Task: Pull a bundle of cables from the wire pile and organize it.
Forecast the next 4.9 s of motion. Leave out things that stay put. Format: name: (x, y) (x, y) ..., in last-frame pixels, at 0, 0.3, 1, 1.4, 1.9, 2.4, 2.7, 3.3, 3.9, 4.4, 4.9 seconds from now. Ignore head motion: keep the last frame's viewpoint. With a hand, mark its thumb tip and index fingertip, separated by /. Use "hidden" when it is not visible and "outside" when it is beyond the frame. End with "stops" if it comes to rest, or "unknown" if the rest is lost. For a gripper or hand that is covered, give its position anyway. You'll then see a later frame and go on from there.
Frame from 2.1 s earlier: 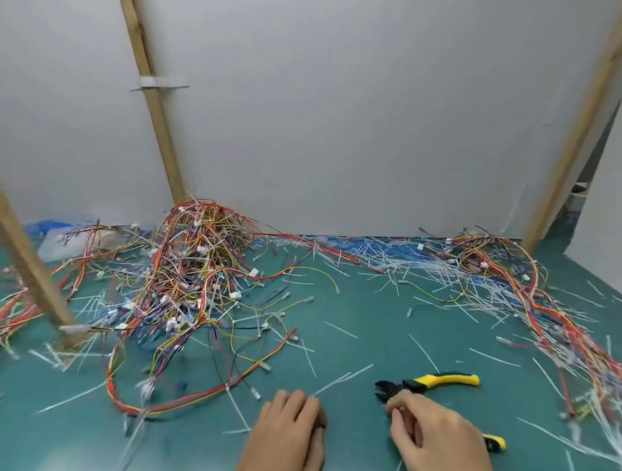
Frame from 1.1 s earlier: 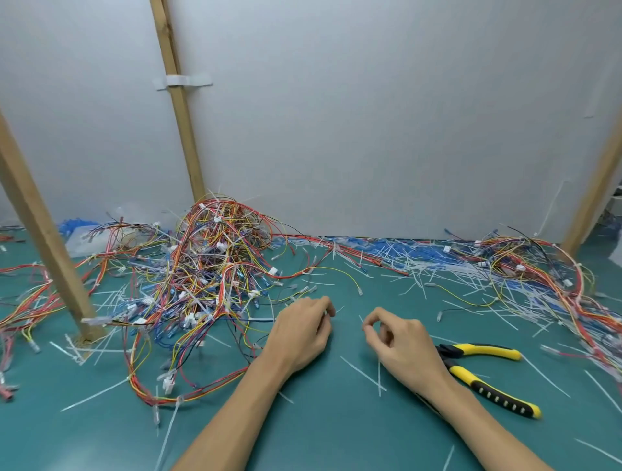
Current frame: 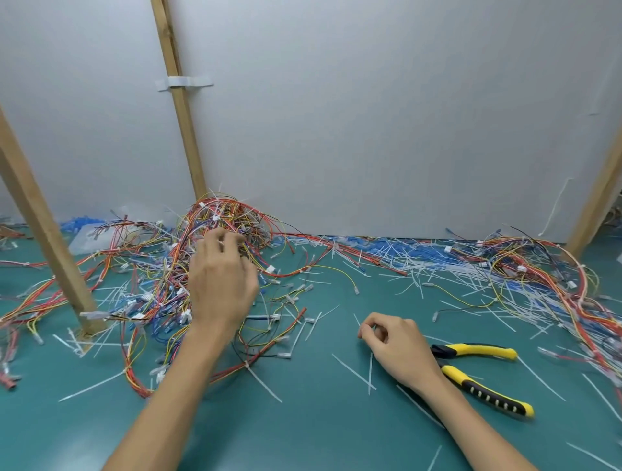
red and yellow cable bundle with white connectors: hidden (239, 263) (340, 178) (416, 222) (403, 297) (471, 287) (471, 283) (446, 286) (398, 281) (396, 253) (394, 309)
red and yellow looped cable bundle: (148, 393) (148, 393) (148, 393) (148, 393) (148, 393) (158, 365) (162, 365) (182, 361) stops
left hand: (243, 260)/(238, 242) (255, 261)/(238, 276) (342, 180)/(339, 183) (403, 219)/(402, 213) (376, 345)/(392, 322) (245, 321)/(258, 316) (233, 314)/(250, 304) (364, 278)/(381, 285) (319, 259)/(324, 252) (287, 250)/(289, 243) (288, 257)/(296, 254)
right hand: (365, 325)/(364, 339) (364, 328)/(363, 340) (364, 322)/(363, 335) (374, 294)/(374, 292) (393, 294)/(379, 292) (461, 274)/(448, 277) (473, 273)/(457, 275) (434, 283)/(429, 289) (427, 281)/(416, 278) (498, 233)/(474, 233) (500, 297)/(509, 272)

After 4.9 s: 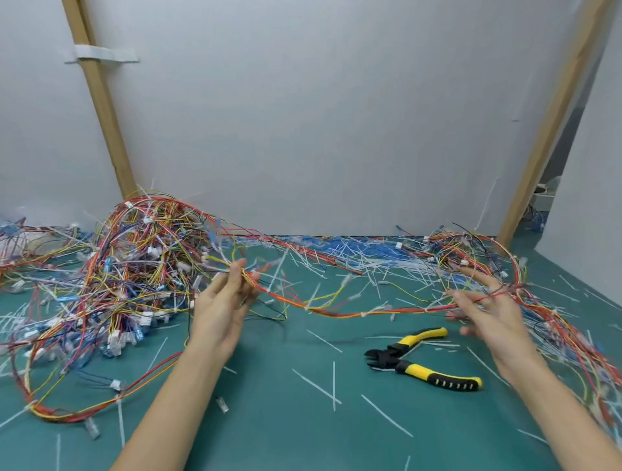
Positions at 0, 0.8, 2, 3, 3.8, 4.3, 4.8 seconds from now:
red and yellow cable bundle with white connectors: (355, 314) (330, 377) (318, 377) (343, 339) (332, 373) (336, 371) (340, 342)
left hand: (238, 265)/(247, 261) (298, 286)/(306, 281) (308, 292)/(306, 293) (241, 253)/(248, 246) (314, 304)/(325, 293) (317, 305)/(294, 274) (289, 273)/(304, 245)
right hand: (453, 293)/(459, 269) (447, 288)/(507, 254) (312, 290)/(317, 314) (354, 250)/(349, 252) (326, 291)/(311, 290) (329, 293)/(316, 291) (349, 251)/(339, 258)

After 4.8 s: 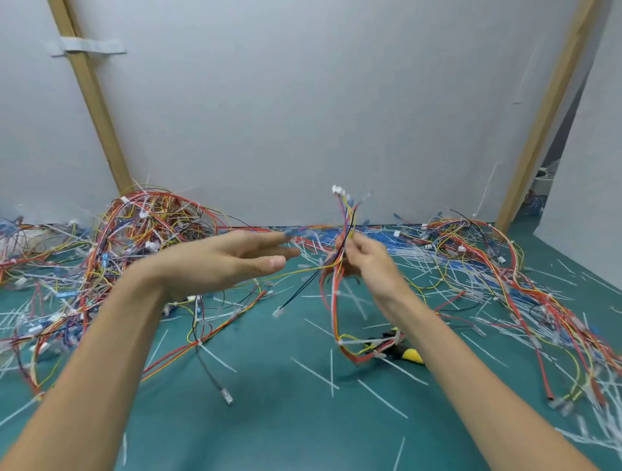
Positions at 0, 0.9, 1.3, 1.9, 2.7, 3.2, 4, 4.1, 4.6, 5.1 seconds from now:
red and yellow cable bundle with white connectors: (336, 330) (382, 286) (391, 289) (387, 303) (346, 345) (341, 363) (344, 359) (340, 356) (343, 352) (369, 336)
left hand: (282, 265)/(298, 236) (295, 256)/(302, 265) (250, 255)/(251, 265) (203, 253)/(205, 247) (334, 285)/(327, 278) (335, 307)/(329, 300) (342, 305)/(335, 309) (337, 309)/(330, 308) (325, 306)/(323, 301) (334, 312)/(327, 292)
right hand: (344, 241)/(334, 248) (390, 206)/(377, 219) (401, 213)/(390, 226) (380, 223)/(364, 238) (337, 283)/(330, 268) (344, 303)/(345, 307) (348, 299)/(348, 300) (346, 300)/(351, 294) (328, 319)/(334, 325) (372, 298)/(378, 305)

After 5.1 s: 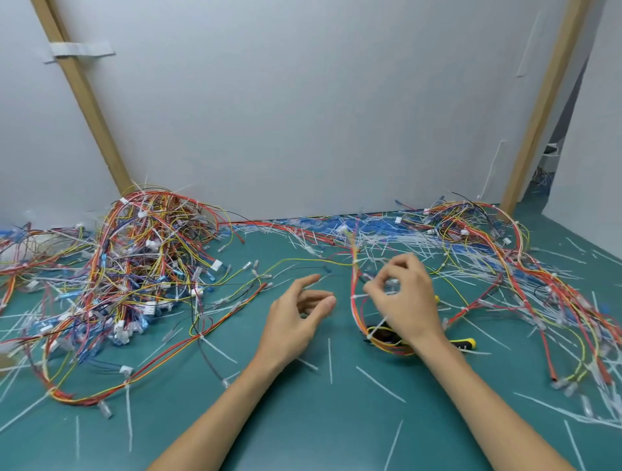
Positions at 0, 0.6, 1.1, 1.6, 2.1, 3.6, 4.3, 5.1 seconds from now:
red and yellow cable bundle with white connectors: (360, 322) (399, 314) (401, 319) (341, 306) (341, 306) (372, 333) (338, 313) (346, 328)
red and yellow looped cable bundle: (115, 390) (110, 393) (61, 405) (70, 403) (82, 401) (116, 399) stops
left hand: (332, 301)/(325, 281) (252, 305)/(255, 299) (210, 267)/(213, 266) (217, 253)/(218, 247) (240, 262)/(237, 259) (296, 282)/(294, 281) (295, 271)/(290, 279) (352, 337)/(353, 340)
right hand: (370, 286)/(376, 292) (405, 273)/(414, 289) (413, 289)/(423, 299) (356, 233)/(355, 214) (237, 254)/(244, 257) (357, 270)/(361, 296) (345, 252)/(343, 246) (351, 288)/(342, 278)

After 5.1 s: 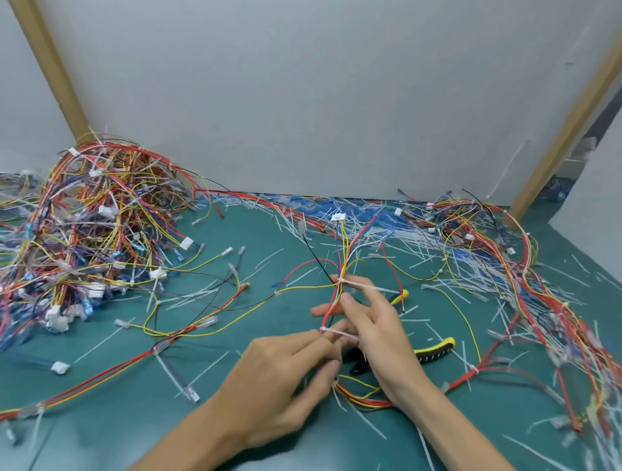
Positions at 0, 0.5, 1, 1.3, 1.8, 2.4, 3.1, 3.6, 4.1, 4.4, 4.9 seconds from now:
red and yellow cable bundle with white connectors: (330, 359) (328, 351) (339, 371) (343, 387) (325, 387) (324, 390) (300, 391) (300, 396) (297, 386) (289, 367) (312, 355)
left hand: (335, 360)/(336, 364) (329, 343)/(329, 357) (312, 326)/(317, 331) (328, 334)/(321, 338) (319, 328)/(315, 336) (319, 327)/(305, 331) (310, 318)/(310, 300) (312, 313)/(310, 309) (302, 298)/(300, 295) (274, 276)/(266, 263) (287, 296)/(267, 256)
right hand: (341, 295)/(332, 282) (346, 293)/(334, 285) (350, 286)/(341, 285) (357, 280)/(342, 290) (324, 321)/(328, 282) (323, 324)/(319, 281) (321, 318)/(329, 328) (317, 322)/(326, 335) (324, 312)/(320, 313) (305, 336)/(316, 330) (324, 314)/(328, 324)

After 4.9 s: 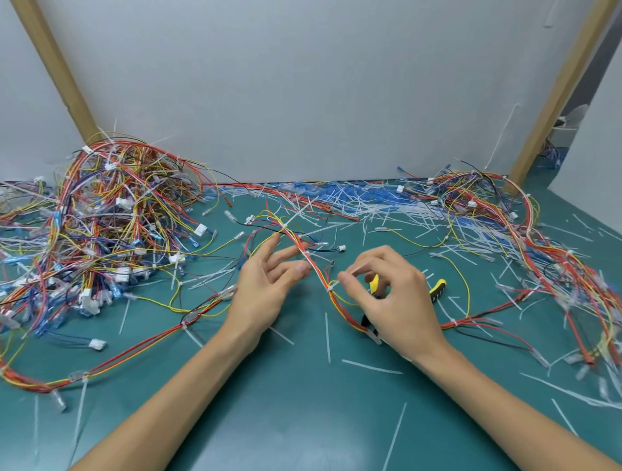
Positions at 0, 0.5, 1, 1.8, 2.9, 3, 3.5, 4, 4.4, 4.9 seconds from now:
red and yellow cable bundle with white connectors: (335, 299) (340, 307) (336, 303) (312, 287) (326, 282) (325, 281) (320, 277) (315, 277) (309, 291) (277, 291)
left hand: (302, 265)/(280, 232) (334, 284)/(321, 284) (329, 284)/(312, 280) (284, 248)/(280, 248) (336, 287)/(334, 285) (335, 287)/(335, 282) (325, 284)/(330, 275) (314, 275)/(320, 267) (290, 271)/(299, 265) (258, 254)/(265, 238)
right hand: (340, 275)/(344, 283) (341, 275)/(345, 284) (332, 282)/(341, 287) (372, 266)/(358, 267) (348, 268)/(346, 280) (347, 269)/(346, 281) (334, 281)/(339, 290) (338, 275)/(339, 270) (331, 296)/(330, 304) (327, 306)/(311, 302)

